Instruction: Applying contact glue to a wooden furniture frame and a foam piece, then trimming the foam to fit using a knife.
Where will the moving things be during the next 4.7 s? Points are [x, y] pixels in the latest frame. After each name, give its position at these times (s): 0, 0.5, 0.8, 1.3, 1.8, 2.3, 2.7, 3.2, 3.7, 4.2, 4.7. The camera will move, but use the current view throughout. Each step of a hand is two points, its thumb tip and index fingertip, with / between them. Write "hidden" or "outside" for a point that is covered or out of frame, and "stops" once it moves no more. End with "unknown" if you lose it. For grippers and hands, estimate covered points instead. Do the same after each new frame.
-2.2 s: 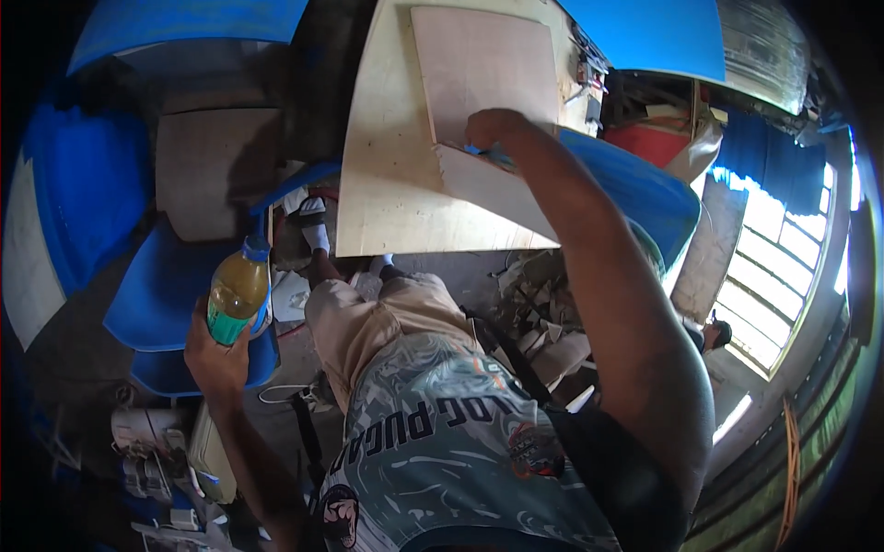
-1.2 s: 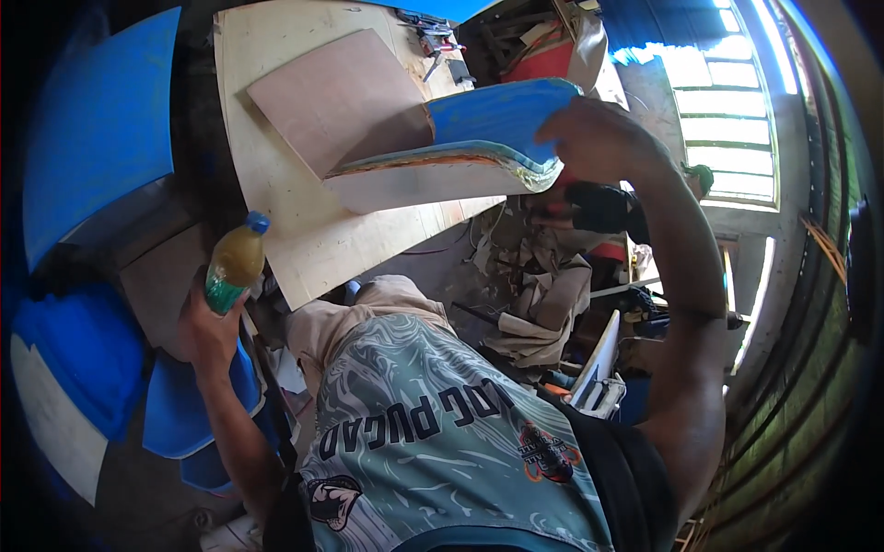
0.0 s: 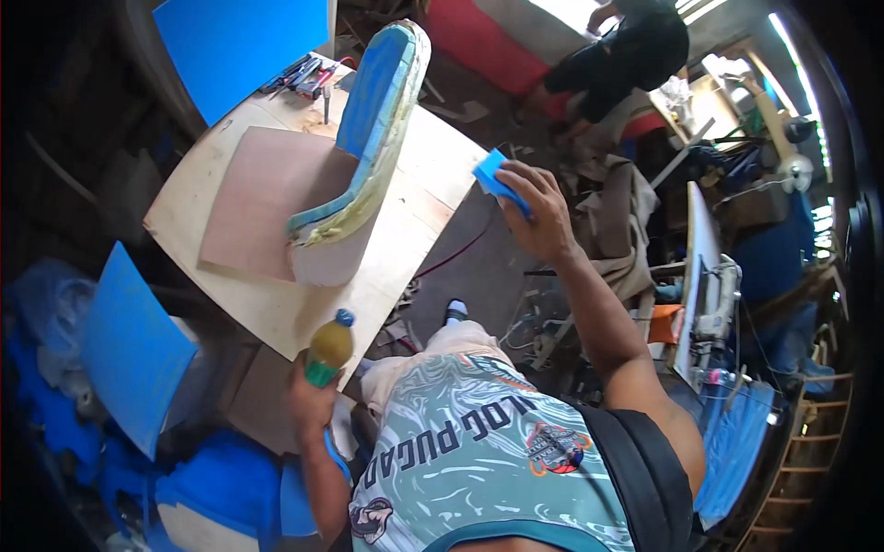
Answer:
plastic bottle of yellow glue: [329, 351] [480, 221] [526, 183] [537, 86] [473, 68] [448, 35] outside [395, 27] [406, 25] [418, 34] [392, 29]
small blue foam piece: [499, 179] [587, 190] [577, 143] [552, 76] [443, 40] [421, 18] outside [365, 35] [389, 6] [328, 72] [310, 70]
left hand: [340, 376]/[308, 353] [465, 257]/[440, 231] [503, 218]/[485, 192] [525, 125]/[505, 102] [463, 88]/[448, 86] [440, 60]/[427, 64] [418, 15]/[389, 24] [396, 56]/[377, 62] [416, 49]/[389, 62] [421, 65]/[412, 83] [399, 55]/[397, 76]
right hand: [510, 201]/[502, 173] [572, 195]/[558, 188] [551, 181]/[542, 155] [616, 108]/[609, 97] [581, 111]/[575, 106] [504, 64]/[492, 61] [466, 45]/[454, 46] [415, 23]/[402, 24] [388, 22]/[374, 20] [328, 77]/[326, 83] [307, 85]/[311, 89]

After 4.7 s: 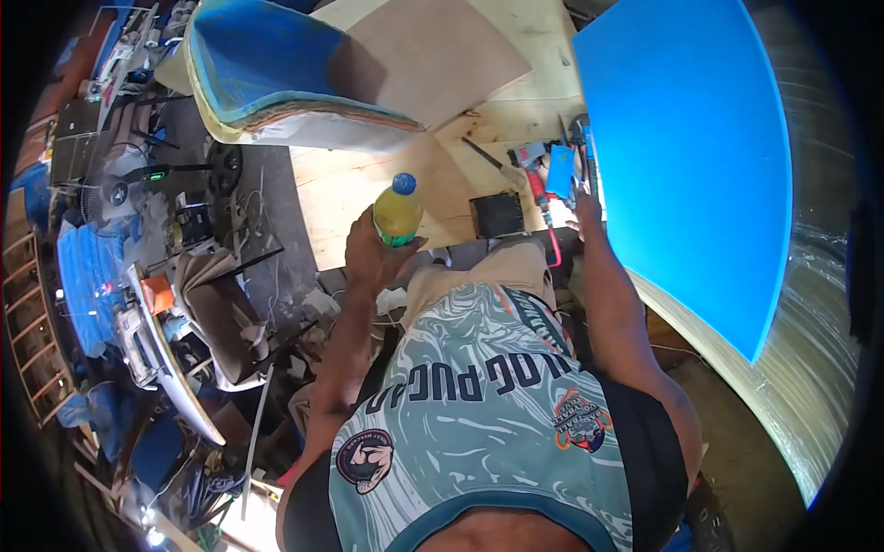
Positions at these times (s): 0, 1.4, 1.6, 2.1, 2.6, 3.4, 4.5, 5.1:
plastic bottle of yellow glue: [398, 214] [430, 202] stops
wooden chair frame with blue foam: [338, 80] [338, 80] [338, 80] [338, 80] [338, 80] [338, 80] [367, 21] [366, 17]
left hand: [428, 243]/[395, 205] [450, 215]/[421, 188] [446, 223]/[419, 193] [435, 233]/[409, 205] [333, 172]/[306, 162] [355, 125]/[313, 111] [341, 50]/[310, 37] [337, 54]/[292, 47]
right hand: [583, 194]/[578, 198] [536, 225]/[556, 201] [533, 225]/[551, 204] [525, 215]/[538, 194] [543, 215]/[552, 203] [549, 242]/[561, 234] [550, 340]/[556, 337] [537, 342]/[544, 339]

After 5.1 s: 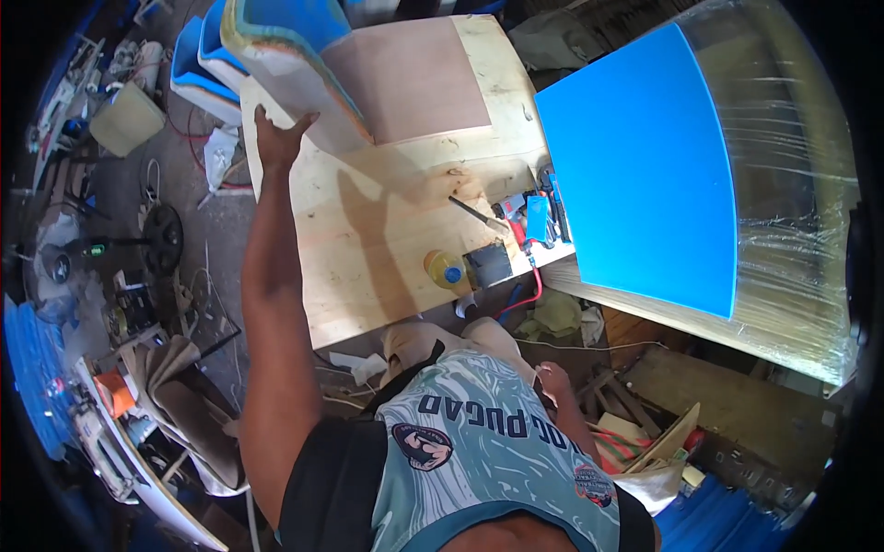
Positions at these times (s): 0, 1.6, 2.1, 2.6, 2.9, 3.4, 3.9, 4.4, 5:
plastic bottle of yellow glue: [443, 269] [443, 269] [444, 268] [514, 180] [526, 150] [510, 162] stops
knife with pale wrapped handle: [478, 215] [478, 215] [478, 215] [478, 215] [478, 215] [477, 218] [481, 236] [496, 324] [508, 317]
left hand: [316, 116]/[260, 107] [346, 390]/[345, 390] [348, 458]/[348, 460] [334, 453]/[331, 449] [361, 454]/[357, 451] [365, 444]/[357, 436] [322, 399]/[317, 392] [434, 293]/[444, 276] [447, 302]/[459, 279]
right hand: [537, 369]/[540, 365] [507, 347]/[515, 330] [419, 280]/[442, 247] [481, 191]/[504, 177] [496, 164]/[516, 153] [475, 242]/[478, 223] [483, 243]/[485, 241] [488, 339]/[489, 337] [496, 335]/[495, 331]

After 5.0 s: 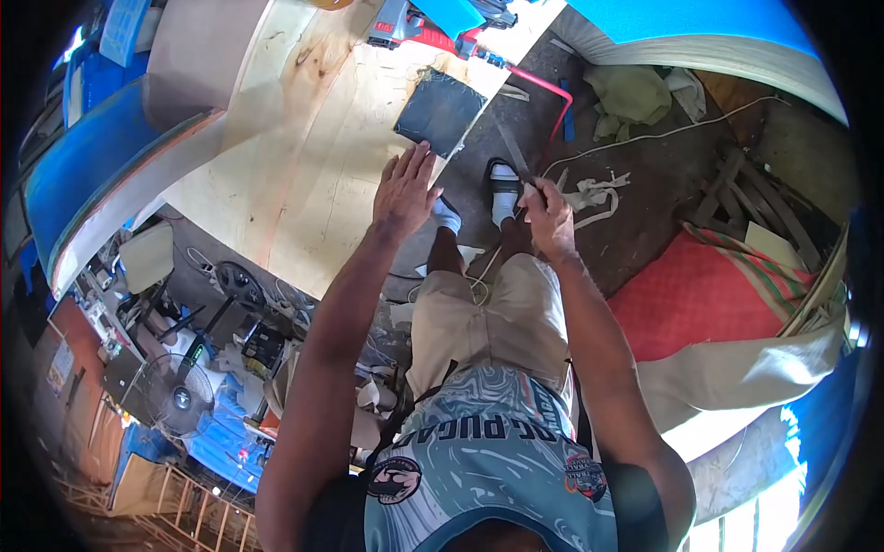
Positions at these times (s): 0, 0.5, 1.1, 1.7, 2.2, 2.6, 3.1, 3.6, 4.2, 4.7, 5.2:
knife with pale wrapped handle: [522, 166] [475, 165] [359, 188] [363, 205] [375, 122] [379, 121] [376, 123] [355, 135] [394, 237] [430, 194] [473, 175]
red and grey pneumatic staple gun: [418, 30] [418, 30] [418, 30] [427, 30] [423, 84] [503, 156] [491, 170] [458, 145] [395, 80] [396, 64] [396, 64]
left hand: [436, 187]/[430, 150] [476, 183]/[458, 136] [371, 190]/[380, 184] [388, 204]/[399, 207] [427, 128]/[383, 133] [427, 134]/[381, 132] [425, 132]/[383, 130] [384, 129]/[374, 134] [407, 240]/[413, 235] [446, 202]/[449, 199] [450, 199]/[436, 172]
right hand: [529, 193]/[528, 184] [481, 178]/[482, 177] [402, 177]/[395, 152] [457, 45]/[454, 24] [455, 102]/[460, 79] [500, 191]/[515, 174] [485, 197]/[508, 180] [456, 174]/[480, 149] [418, 100]/[388, 74] [467, 222]/[470, 187] [495, 199]/[482, 210]

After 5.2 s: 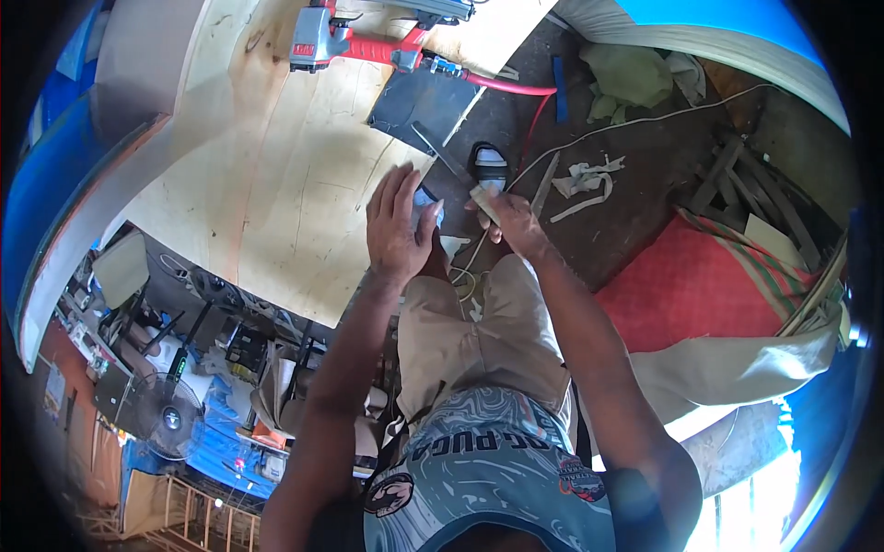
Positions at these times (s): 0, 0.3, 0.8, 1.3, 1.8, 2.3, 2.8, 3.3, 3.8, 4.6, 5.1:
knife with pale wrapped handle: [459, 171] [455, 162] [454, 175] [469, 181] [483, 201] [453, 181] [463, 133] [467, 129] [460, 117] [462, 131] [467, 123]
red and grey pneumatic staple gun: [362, 39] [362, 39] [362, 39] [358, 33] outside outside stops
left hand: [433, 204]/[415, 172] [444, 183]/[415, 132] [463, 192]/[426, 134] [378, 74]/[386, 39] outside [434, 187]/[414, 131] [474, 161]/[438, 100] [468, 151]/[434, 93] [463, 138]/[426, 84] [461, 149]/[428, 98] [451, 177]/[425, 126]
right hand: [484, 196]/[469, 208] [482, 195]/[480, 189] [467, 200]/[471, 191] [485, 206]/[492, 211] [494, 212]/[498, 210] [466, 195]/[467, 193] [482, 163]/[482, 155] [471, 152]/[480, 151] [472, 143]/[478, 142] [473, 151]/[476, 146] [506, 166]/[481, 129]

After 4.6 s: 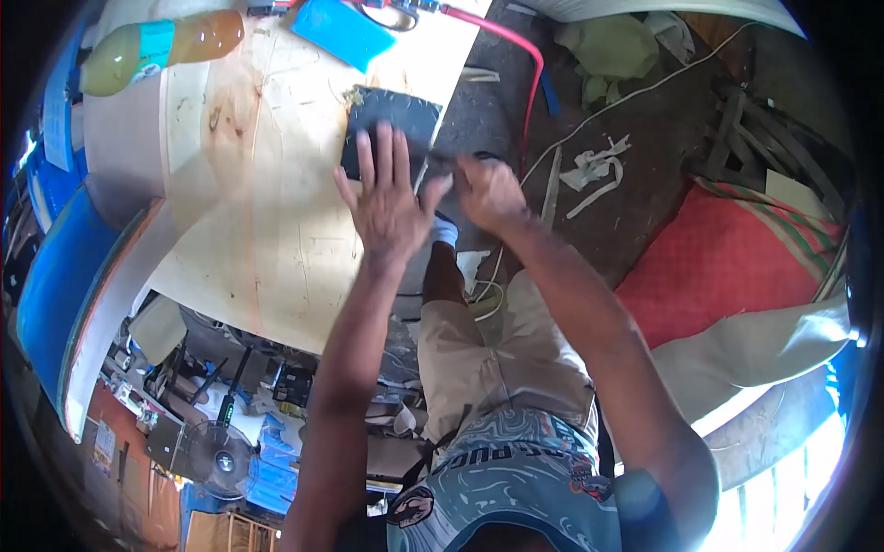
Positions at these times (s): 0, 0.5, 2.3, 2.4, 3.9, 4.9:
knife with pale wrapped handle: [442, 159] [443, 151] [429, 183] [424, 180] [450, 141] [456, 135]
left hand: [442, 180]/[397, 136] [437, 210]/[399, 166] [437, 212]/[395, 164] [421, 222]/[382, 174] [449, 159]/[400, 113] [457, 153]/[405, 111]
right hand: [458, 177]/[460, 171] [493, 186]/[457, 156] [467, 198]/[442, 169] [453, 202]/[429, 176] [460, 162]/[465, 154] [472, 151]/[471, 137]

